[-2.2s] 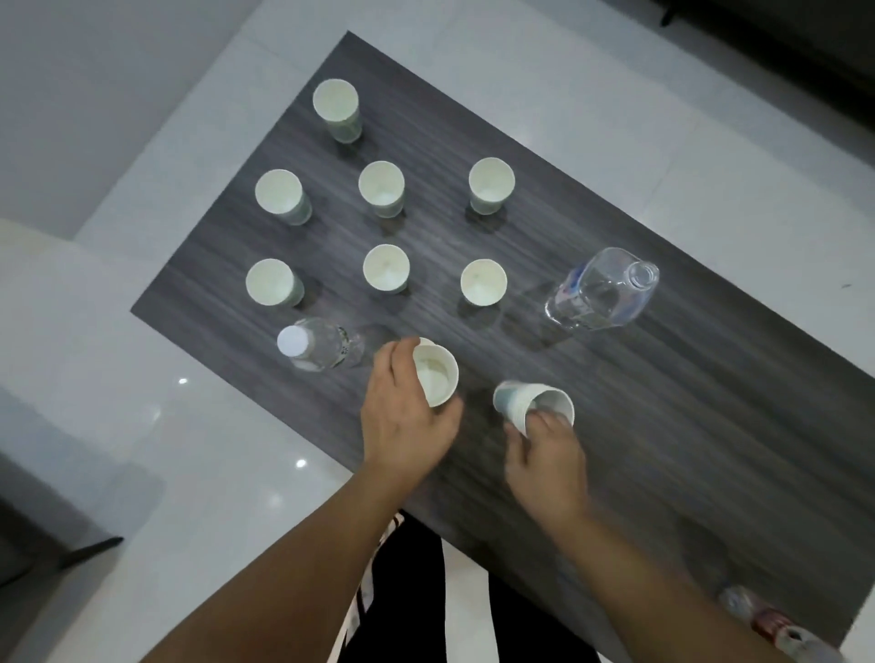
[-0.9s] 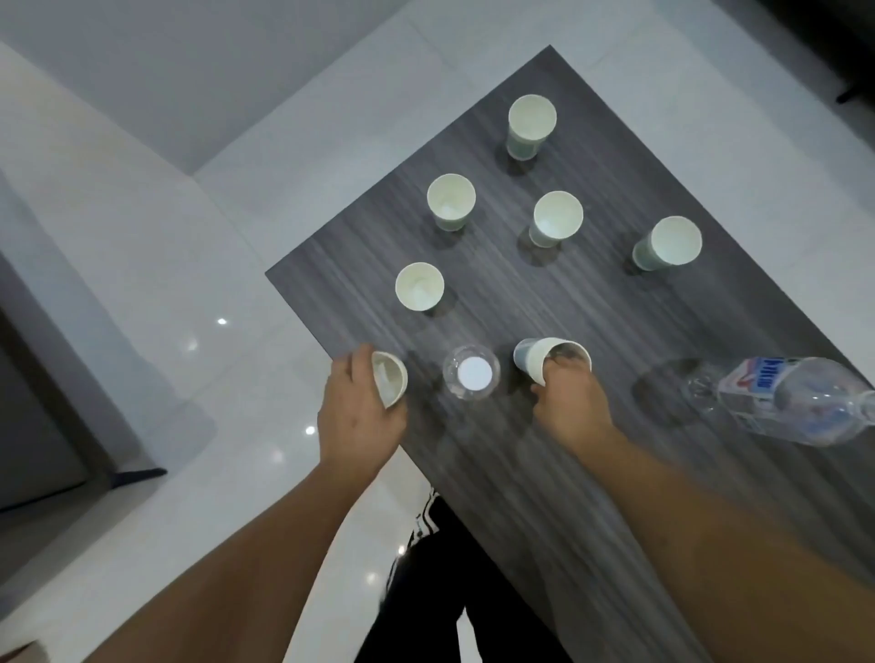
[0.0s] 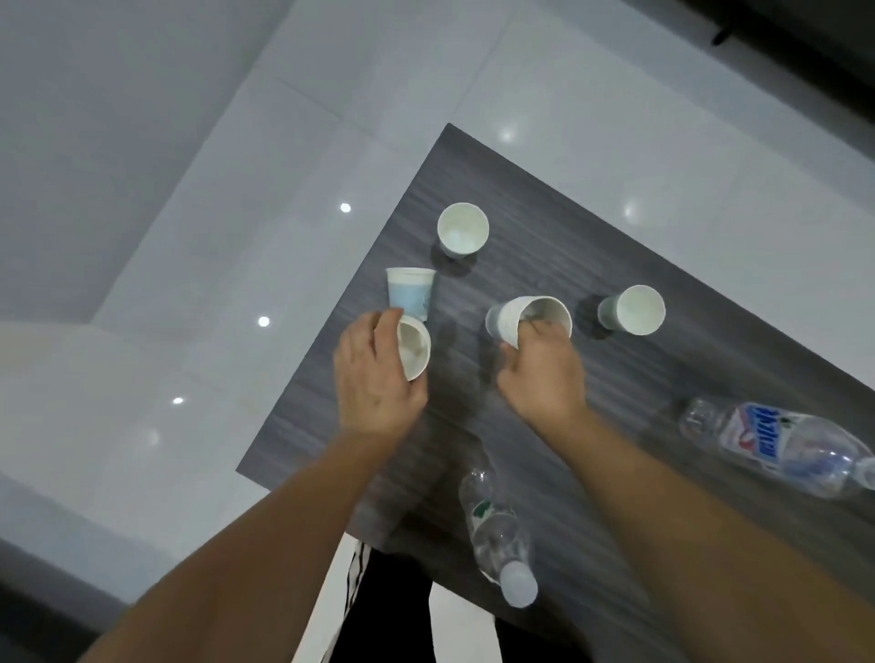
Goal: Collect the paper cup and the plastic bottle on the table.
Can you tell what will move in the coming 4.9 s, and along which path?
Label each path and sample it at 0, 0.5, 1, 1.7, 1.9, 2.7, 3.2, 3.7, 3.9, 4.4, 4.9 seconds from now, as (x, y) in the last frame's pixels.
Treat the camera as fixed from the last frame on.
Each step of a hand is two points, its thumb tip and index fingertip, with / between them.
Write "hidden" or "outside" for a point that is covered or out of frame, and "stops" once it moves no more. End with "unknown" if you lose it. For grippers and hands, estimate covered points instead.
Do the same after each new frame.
stack of paper cups: (410, 347) (379, 264) (413, 208) (411, 249) (398, 271) (359, 389) (392, 400) (543, 521) (556, 610) (445, 576) outside
stack of paper cups: (530, 321) (489, 243) (543, 348) (675, 325) (635, 334) (436, 327) (477, 384) (599, 493) (597, 573) hidden hidden
paper cup: (410, 293) (422, 285) (422, 285) (422, 285) (422, 285) (379, 375) (427, 429) hidden hidden hidden hidden
paper cup: (632, 310) (632, 310) (632, 310) (632, 310) (597, 336) hidden hidden hidden hidden hidden hidden
white-capped plastic bottle with green label: (495, 535) (495, 535) (495, 535) (495, 535) (495, 535) (495, 535) (495, 535) (495, 535) (495, 535) (492, 539) outside
left hand: (419, 362)/(393, 314) (404, 279)/(348, 226) (432, 235)/(399, 172) (436, 272)/(398, 211) (425, 293)/(382, 235) (349, 412)/(339, 375) (391, 433)/(385, 384) (525, 558)/(559, 489) (527, 643)/(548, 551) (466, 625)/(424, 561) outside
right hand: (510, 348)/(519, 340) (480, 275)/(480, 268) (529, 382)/(530, 361) (647, 338)/(661, 336) (610, 359)/(620, 346) (428, 338)/(442, 324) (481, 384)/(481, 369) (584, 529)/(581, 478) (623, 602)/(623, 539) (496, 593)/(512, 524) outside

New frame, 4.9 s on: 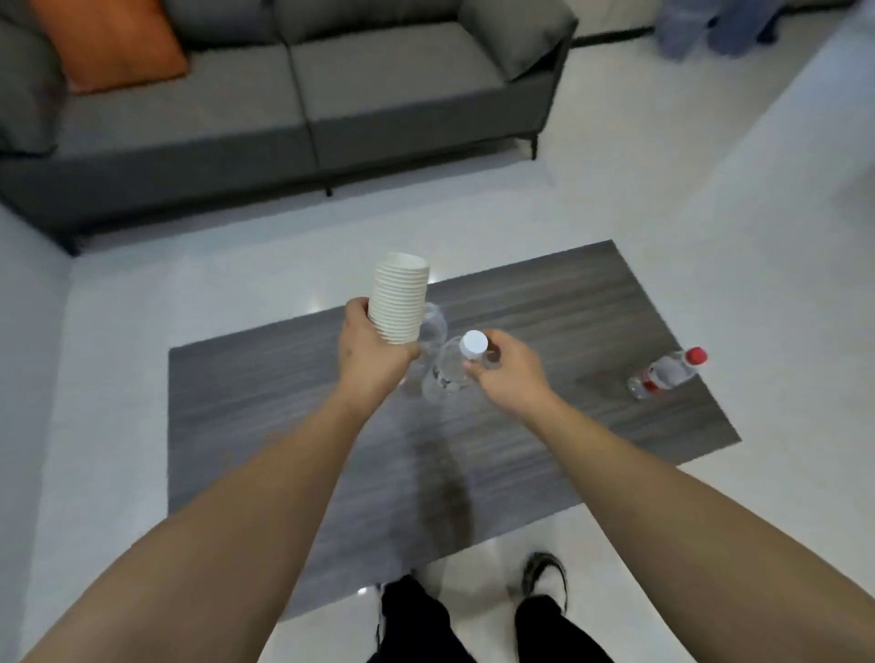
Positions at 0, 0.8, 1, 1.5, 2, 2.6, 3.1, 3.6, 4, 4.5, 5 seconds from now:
stack of paper cups: (396, 312) outside outside outside outside outside outside outside outside hidden hidden
white-capped plastic bottle with green label: (454, 366) outside outside outside outside outside outside outside outside hidden hidden
left hand: (422, 346)/(380, 308) outside outside outside outside outside outside outside outside outside outside
right hand: (462, 364)/(468, 340) outside outside outside outside outside outside outside outside outside outside

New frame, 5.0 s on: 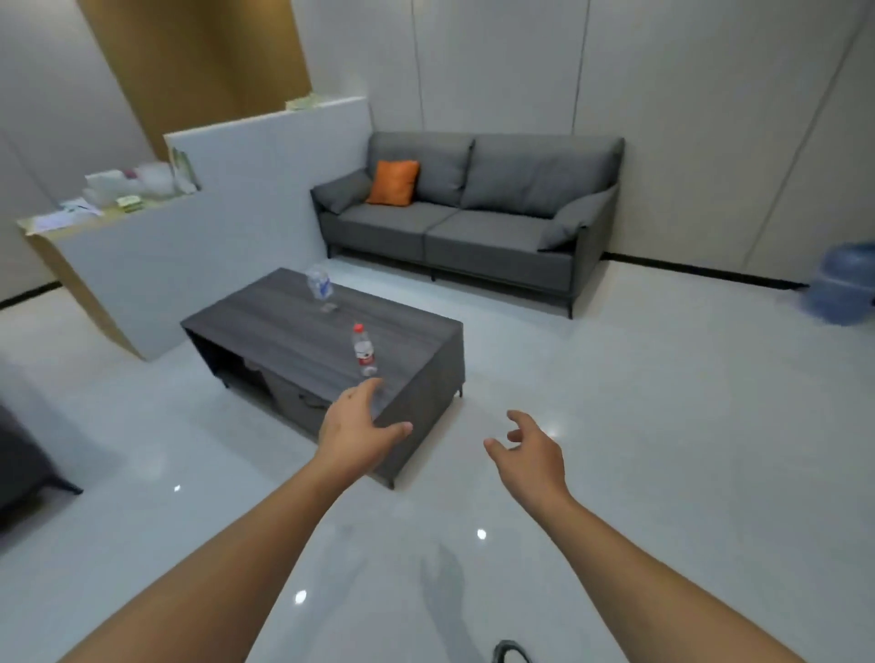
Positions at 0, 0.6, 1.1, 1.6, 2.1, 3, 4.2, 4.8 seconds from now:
large clear plastic bottle with blue label: (321, 288) (321, 288) (321, 288) (321, 288) (321, 288) (333, 309) outside outside
small red-capped plastic bottle: (364, 350) (364, 350) (364, 350) (361, 344) (314, 317) (311, 333) outside outside
left hand: (410, 421)/(377, 378) (336, 337)/(310, 322) (270, 314)/(254, 305) (272, 292)/(265, 286) (293, 270)/(293, 263) (322, 290)/(326, 292) outside outside
right hand: (488, 436)/(508, 412) (384, 341)/(398, 335) (335, 317)/(351, 319) (350, 320)/(355, 326) (312, 297)/(318, 298) (300, 311)/(309, 316) outside outside

